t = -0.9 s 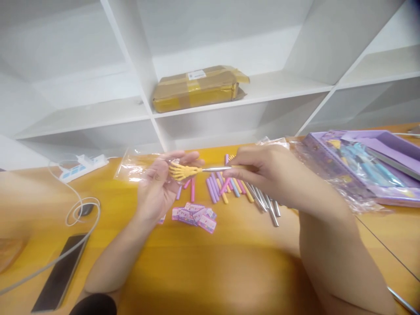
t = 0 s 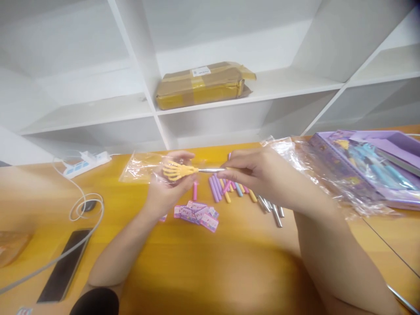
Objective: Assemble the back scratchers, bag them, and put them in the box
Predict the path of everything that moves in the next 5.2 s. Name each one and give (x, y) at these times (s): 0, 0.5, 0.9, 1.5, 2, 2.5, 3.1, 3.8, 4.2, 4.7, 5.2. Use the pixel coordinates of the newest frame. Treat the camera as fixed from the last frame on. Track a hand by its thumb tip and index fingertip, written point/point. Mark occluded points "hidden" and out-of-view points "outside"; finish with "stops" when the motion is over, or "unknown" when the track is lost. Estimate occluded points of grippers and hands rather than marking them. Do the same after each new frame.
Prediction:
yellow back scratcher: (218, 170) (203, 173) (189, 161) (163, 175) (159, 163) (158, 155) (160, 158) (179, 152) (176, 150) (174, 152) (186, 170)
clear plastic bag: (148, 170) (155, 172) (150, 163) (154, 173) (153, 159) (152, 151) (154, 152) (175, 149) (173, 146) (170, 149) (182, 160)
left hand: (198, 175)/(192, 158) (203, 180)/(203, 173) (186, 164)/(184, 158) (209, 182)/(204, 171) (210, 194)/(209, 183) (209, 200)/(210, 189) (200, 179)/(208, 184) (198, 184)/(206, 171) (206, 192)/(208, 170) (209, 194)/(209, 166) (205, 221)/(211, 193)
right hand: (219, 175)/(241, 185) (203, 177)/(211, 188) (227, 165)/(231, 168) (200, 181)/(204, 182) (203, 186)/(199, 186) (204, 192)/(192, 188) (207, 198)/(201, 195) (202, 190)/(208, 192) (203, 185)/(210, 184) (197, 188)/(219, 192) (207, 211)/(210, 221)

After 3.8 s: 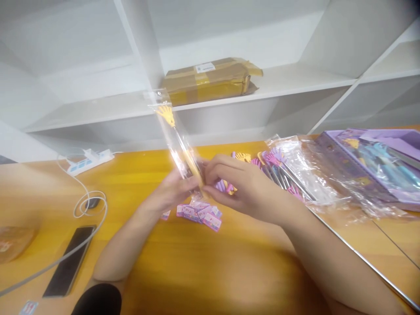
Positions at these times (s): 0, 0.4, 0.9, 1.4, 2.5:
yellow back scratcher: (183, 149) (180, 147) (177, 150) (190, 168) (196, 270)
clear plastic bag: (178, 146) (176, 143) (173, 146) (185, 157) (196, 264)
left hand: (203, 183)/(210, 169) (211, 190)/(212, 168) (214, 193)/(213, 164) (209, 220)/(215, 192) (190, 217)/(187, 198)
right hand: (206, 189)/(212, 190) (208, 184)/(214, 183) (202, 186)/(224, 191) (212, 210)/(215, 220) outside

